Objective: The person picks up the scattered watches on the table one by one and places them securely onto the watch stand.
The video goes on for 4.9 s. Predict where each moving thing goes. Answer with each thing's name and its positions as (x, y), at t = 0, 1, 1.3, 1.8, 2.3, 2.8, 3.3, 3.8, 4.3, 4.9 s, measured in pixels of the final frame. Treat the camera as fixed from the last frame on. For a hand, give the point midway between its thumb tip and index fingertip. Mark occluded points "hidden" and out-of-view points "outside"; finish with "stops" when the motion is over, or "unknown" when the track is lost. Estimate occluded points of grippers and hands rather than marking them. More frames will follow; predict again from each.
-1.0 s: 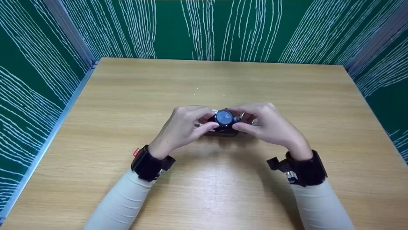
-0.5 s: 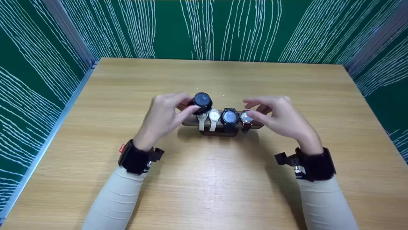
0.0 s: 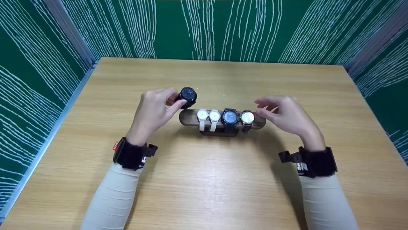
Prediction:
black round-faced wristwatch: (188, 95) (185, 102) (186, 106) (186, 108) (186, 109) (187, 111) (187, 111) (187, 112) stops
left hand: (190, 100) (187, 107) (188, 110) (188, 113) (189, 115) (190, 116) (191, 117) (191, 118) (192, 120) (196, 121)
right hand: (263, 106) (263, 115) stops

